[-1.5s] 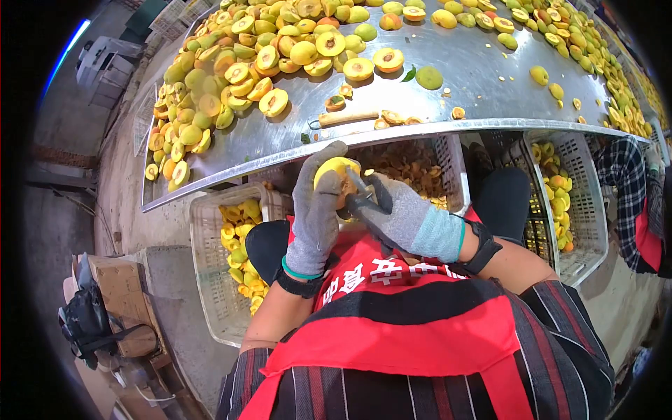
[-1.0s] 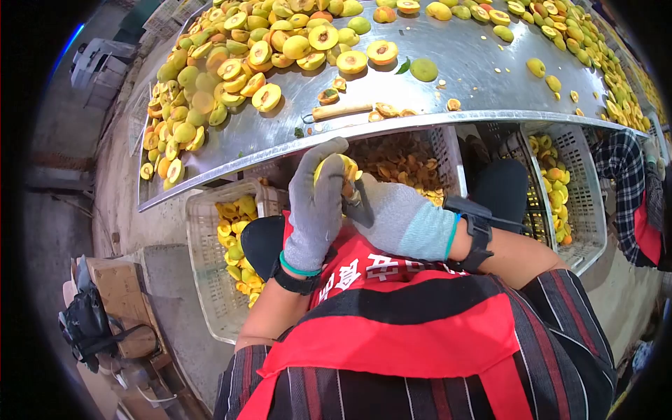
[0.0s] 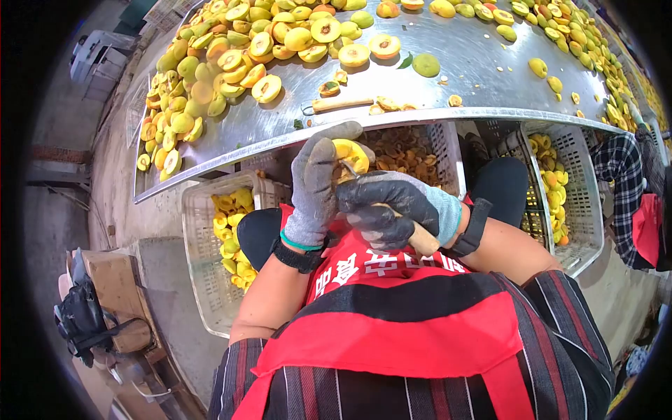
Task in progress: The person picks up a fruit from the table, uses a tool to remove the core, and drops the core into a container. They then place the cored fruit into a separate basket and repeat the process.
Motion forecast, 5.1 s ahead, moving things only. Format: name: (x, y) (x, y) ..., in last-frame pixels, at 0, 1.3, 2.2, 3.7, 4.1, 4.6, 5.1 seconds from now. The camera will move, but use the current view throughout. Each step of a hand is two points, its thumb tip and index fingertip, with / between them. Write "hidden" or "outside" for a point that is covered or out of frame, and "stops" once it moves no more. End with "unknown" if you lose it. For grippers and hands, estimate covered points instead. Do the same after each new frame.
wooden-handled coring tool: (404, 224) (414, 188) (409, 186) (395, 235) (396, 230) (396, 227) (410, 194)
yellow peach half: (267, 89) (267, 89) (353, 150) (352, 163) (348, 160) (346, 150) (235, 183)
left hand: (327, 140)/(355, 131) (219, 129)/(207, 120) (315, 138)/(346, 123) (337, 146)/(360, 140) (322, 137)/(349, 124) (312, 131)/(344, 118) (216, 179)/(227, 165)
right hand: (350, 190)/(373, 207) (408, 149)/(398, 188) (370, 139)/(357, 147) (343, 214)/(357, 229) (348, 191)/(362, 218) (357, 179)/(359, 205) (400, 148)/(394, 195)

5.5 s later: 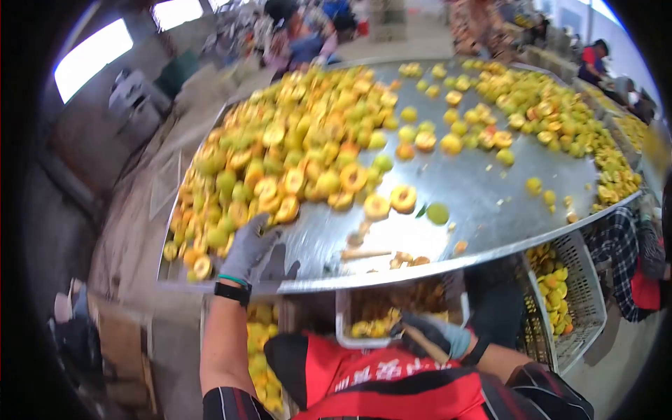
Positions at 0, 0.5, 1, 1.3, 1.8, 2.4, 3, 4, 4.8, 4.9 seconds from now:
wooden-handled coring tool: (422, 340) (435, 348) (426, 340) (412, 349) (395, 324) (379, 323) (378, 328) (414, 368) (426, 336) (426, 336)
yellow peach half: (287, 210) (304, 235) (331, 273) (374, 310) (362, 316) (366, 317) (366, 321) (382, 313) (254, 324) hidden
left hand: (277, 235)/(265, 217) (301, 236)/(296, 221) (320, 279)/(323, 261) (361, 311)/(377, 293) (338, 315)/(359, 285) (364, 322)/(367, 297) (369, 313)/(381, 303) (381, 303)/(392, 296) (261, 317)/(260, 306) (250, 313)/(241, 305)
right hand: (412, 318)/(401, 331) (417, 327)/(410, 345) (416, 316)/(402, 328) (392, 319)/(381, 314) (388, 331)/(393, 326) (378, 342)/(382, 331) (372, 351)/(373, 336) (382, 359)/(383, 359) (425, 301)/(415, 339) (423, 300)/(411, 337)

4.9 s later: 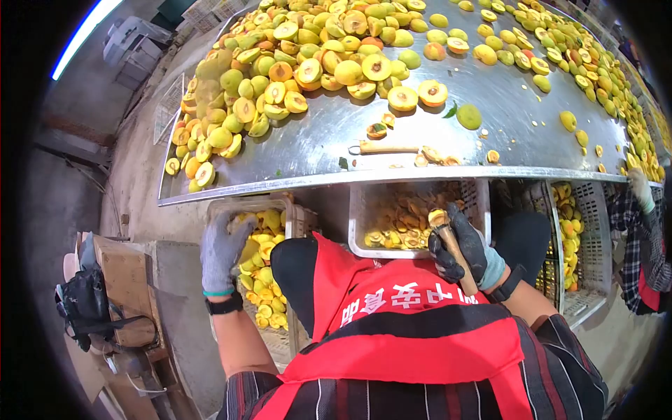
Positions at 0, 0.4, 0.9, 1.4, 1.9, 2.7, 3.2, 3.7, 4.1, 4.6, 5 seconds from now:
wooden-handled coring tool: (454, 250) (460, 258) (456, 256) (433, 278) (444, 232) (411, 223) (403, 251) (448, 290) (458, 260) (454, 250) (459, 251)
yellow peach half: (295, 102) (299, 102) (321, 131) (394, 218) (389, 220) (393, 214) (393, 225) (413, 230) (324, 212) hidden hidden
yellow peach half: hidden hidden (305, 116) (305, 116) (305, 116) (305, 116) (305, 116) (305, 116) (305, 116) (306, 118) (322, 138)
peach core: (438, 217) (438, 213) (437, 204) (420, 217) (441, 214) (420, 210) hidden hidden hidden hidden hidden
left hand: (251, 214)/(242, 206) (303, 114)/(299, 91) (313, 124)/(322, 114) (401, 230)/(400, 198) (361, 211)/(396, 195) (389, 215)/(397, 193) (414, 215)/(422, 219) (393, 206)/(433, 207) (287, 198)/(335, 187) (310, 119)/(297, 101) (325, 131)/(330, 129)
right hand: (454, 205)/(437, 249) (444, 221)/(431, 243) (439, 220)/(428, 240) (411, 249)/(398, 250) (437, 244)/(425, 230) (406, 247)/(405, 235) (395, 264)/(401, 252) (416, 256)/(415, 282) (448, 219)/(437, 251) (450, 210)/(431, 246) (444, 218)/(427, 240)

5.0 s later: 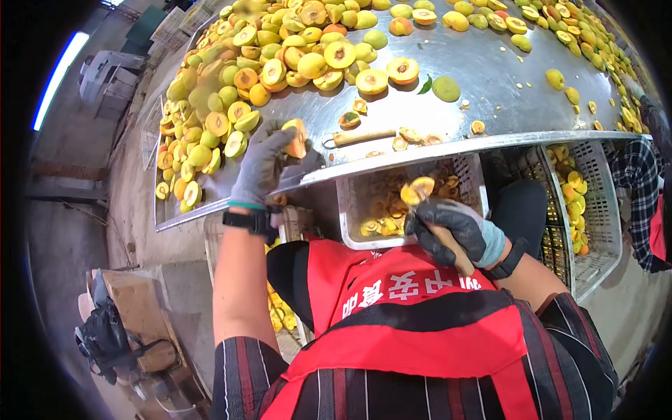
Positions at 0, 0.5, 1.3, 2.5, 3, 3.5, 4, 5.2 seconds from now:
wooden-handled coring tool: (446, 239) (375, 219) (388, 243) (413, 301) (402, 295) (419, 240) (433, 235) (432, 239)
yellow peach half: (295, 138) (354, 218) (355, 219) (354, 219) (355, 211) (285, 221) (214, 277) (231, 288)
peach core: (422, 187) (381, 201) hidden hidden hidden hidden hidden hidden
left hand: (290, 133)/(297, 130) (324, 204)/(361, 190) (373, 218)/(380, 221) (368, 220)/(369, 211) (315, 207)/(351, 187) (259, 217)/(276, 194) (227, 288)/(214, 270) (240, 294)/(241, 300)
right hand: (425, 205)/(411, 231) (373, 249)/(376, 230) (385, 263)/(382, 246) (371, 268)/(375, 272) (373, 248)/(368, 271) (401, 224)/(398, 230) (419, 202)/(419, 232) (420, 199)/(419, 237)

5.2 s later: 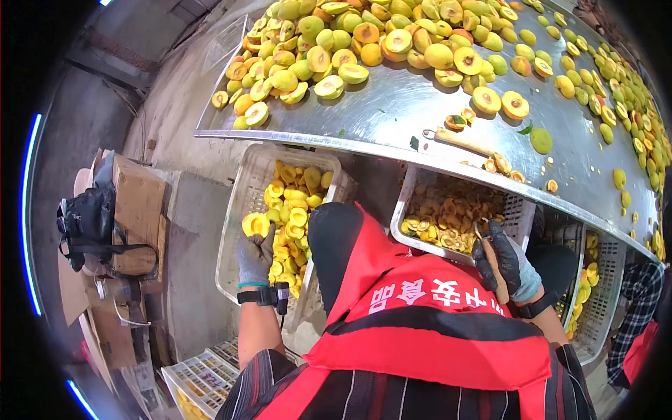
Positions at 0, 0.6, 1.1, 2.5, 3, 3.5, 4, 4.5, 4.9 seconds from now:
wooden-handled coring tool: (492, 262) (496, 259) (498, 235) (460, 221) (495, 220) (489, 206) (480, 215) (471, 224) (463, 225)
yellow peach half: (329, 86) (330, 86) (422, 153) (435, 207) (429, 201) (443, 201) (439, 199) (438, 207) (440, 210)
left hand: (262, 235)/(260, 241) (326, 97)/(323, 72) (431, 167)/(431, 122) (451, 196)/(465, 185) (435, 184)/(460, 172) (462, 200)/(468, 173) (443, 185)/(467, 169) (448, 191)/(477, 182) (460, 209)/(472, 188)
right hand: (499, 223)/(481, 256) (502, 223)/(486, 253) (498, 201)/(485, 218) (450, 239)/(455, 227) (470, 235)/(480, 206) (459, 215)/(471, 187) (468, 234)/(476, 219) (466, 248)/(477, 225) (454, 253)/(450, 240)

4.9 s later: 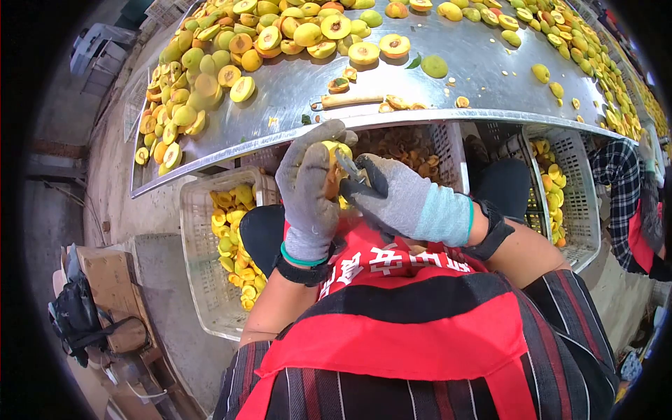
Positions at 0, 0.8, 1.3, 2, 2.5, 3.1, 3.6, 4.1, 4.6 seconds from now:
wooden-handled coring tool: (351, 168) (358, 183) (403, 224) (420, 220) (416, 211) (419, 181) (428, 194) (411, 170) (385, 155)
yellow peach half: (335, 166) (352, 164) (364, 152) (372, 146) (369, 141) (224, 178) hidden hidden hidden
yellow peach half: (243, 89) (243, 89) (243, 89) (243, 89) (243, 89) (243, 89) (245, 81) (359, 127) (342, 151)
left hand: (324, 150)/(338, 128) (356, 144)/(368, 141) (357, 132)/(373, 132) (358, 125)/(383, 119) (333, 116)/(374, 107) (192, 166)/(229, 148) (250, 95)/(237, 78) (355, 122)/(349, 91) (309, 129)/(356, 123)
right hand: (350, 197)/(348, 189) (347, 192)/(347, 185) (352, 201)/(358, 216) (368, 182)/(370, 202) (377, 169)/(379, 194) (412, 137)/(403, 180) (412, 164)/(402, 187) (406, 123)/(386, 137) (384, 173)/(395, 165)

